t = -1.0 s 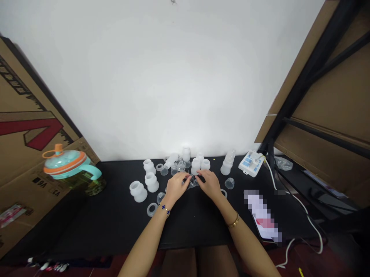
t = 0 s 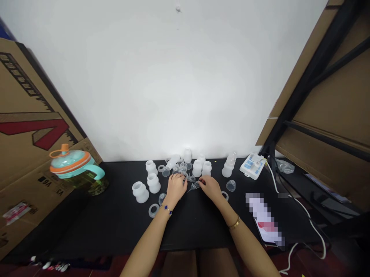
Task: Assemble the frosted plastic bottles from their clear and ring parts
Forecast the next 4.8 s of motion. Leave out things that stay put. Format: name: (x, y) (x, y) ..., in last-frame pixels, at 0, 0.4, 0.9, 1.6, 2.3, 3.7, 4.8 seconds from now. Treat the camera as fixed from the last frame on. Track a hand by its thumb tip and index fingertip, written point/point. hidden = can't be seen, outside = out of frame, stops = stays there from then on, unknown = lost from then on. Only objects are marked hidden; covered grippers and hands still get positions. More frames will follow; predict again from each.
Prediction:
left hand: (186, 179)/(187, 180) (185, 180)/(187, 181) (187, 180)/(187, 181) (190, 177)/(191, 178) (194, 179)/(193, 177) stops

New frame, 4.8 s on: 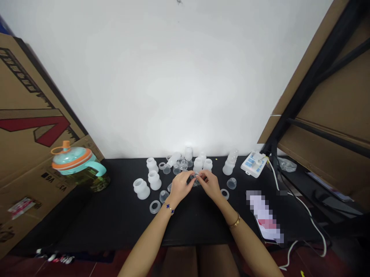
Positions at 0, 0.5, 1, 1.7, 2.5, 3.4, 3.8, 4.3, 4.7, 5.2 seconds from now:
clear silicone bottle nipple: (195, 177) (194, 177) (195, 177) (195, 177) (194, 176) (203, 172) (199, 173) (198, 174) (197, 174) (194, 174)
left hand: (194, 178)/(195, 173) (194, 178)/(195, 171) (193, 178)/(195, 171) (195, 179)/(197, 173) (194, 177)/(194, 169) (191, 177)/(192, 176) (187, 173)/(187, 171) (194, 177)/(190, 165) (196, 178)/(192, 167) (196, 180)/(193, 167)
right hand: (198, 176)/(198, 176) (195, 177)/(196, 176) (196, 178)/(194, 173) (197, 176)/(196, 176) (195, 177)/(194, 171) (200, 172)/(201, 168) (199, 174)/(200, 170) (197, 175)/(199, 171) (197, 175)/(199, 171) (196, 176)/(195, 169)

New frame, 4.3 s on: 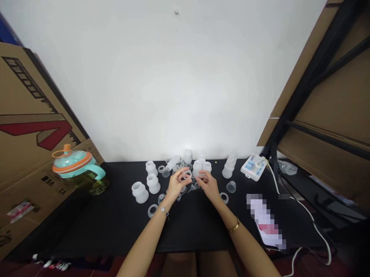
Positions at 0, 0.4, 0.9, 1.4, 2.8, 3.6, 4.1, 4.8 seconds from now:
left hand: (192, 180)/(189, 168) (194, 182)/(191, 171) (195, 183)/(192, 171) (195, 182)/(194, 171) (196, 182)/(196, 172) (196, 182)/(195, 171) stops

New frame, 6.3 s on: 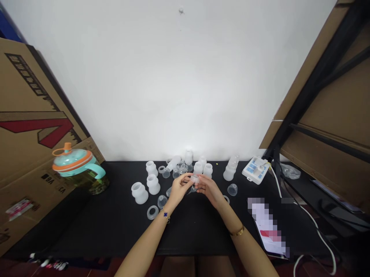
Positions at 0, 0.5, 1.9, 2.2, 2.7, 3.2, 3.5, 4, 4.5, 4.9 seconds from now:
left hand: (194, 180)/(194, 175) (192, 178)/(192, 181) (194, 181)/(195, 180) (194, 182)/(196, 179) (194, 182)/(195, 182) (193, 182)/(194, 184) (193, 183)/(193, 186) stops
right hand: (199, 177)/(195, 176) (194, 182)/(192, 181) (195, 182)/(192, 180) (195, 181)/(192, 180) (195, 182)/(192, 183) (195, 182)/(193, 185) stops

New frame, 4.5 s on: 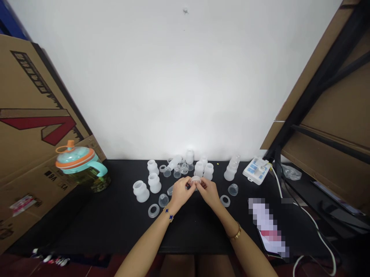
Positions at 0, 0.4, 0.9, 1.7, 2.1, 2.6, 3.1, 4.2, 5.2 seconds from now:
left hand: (194, 182)/(193, 186) (194, 182)/(192, 187) (194, 183)/(191, 187) (193, 182)/(191, 187) (193, 180)/(193, 182) (193, 181)/(194, 182) (192, 182)/(194, 182) (193, 182)/(193, 184) (193, 179)/(194, 177)

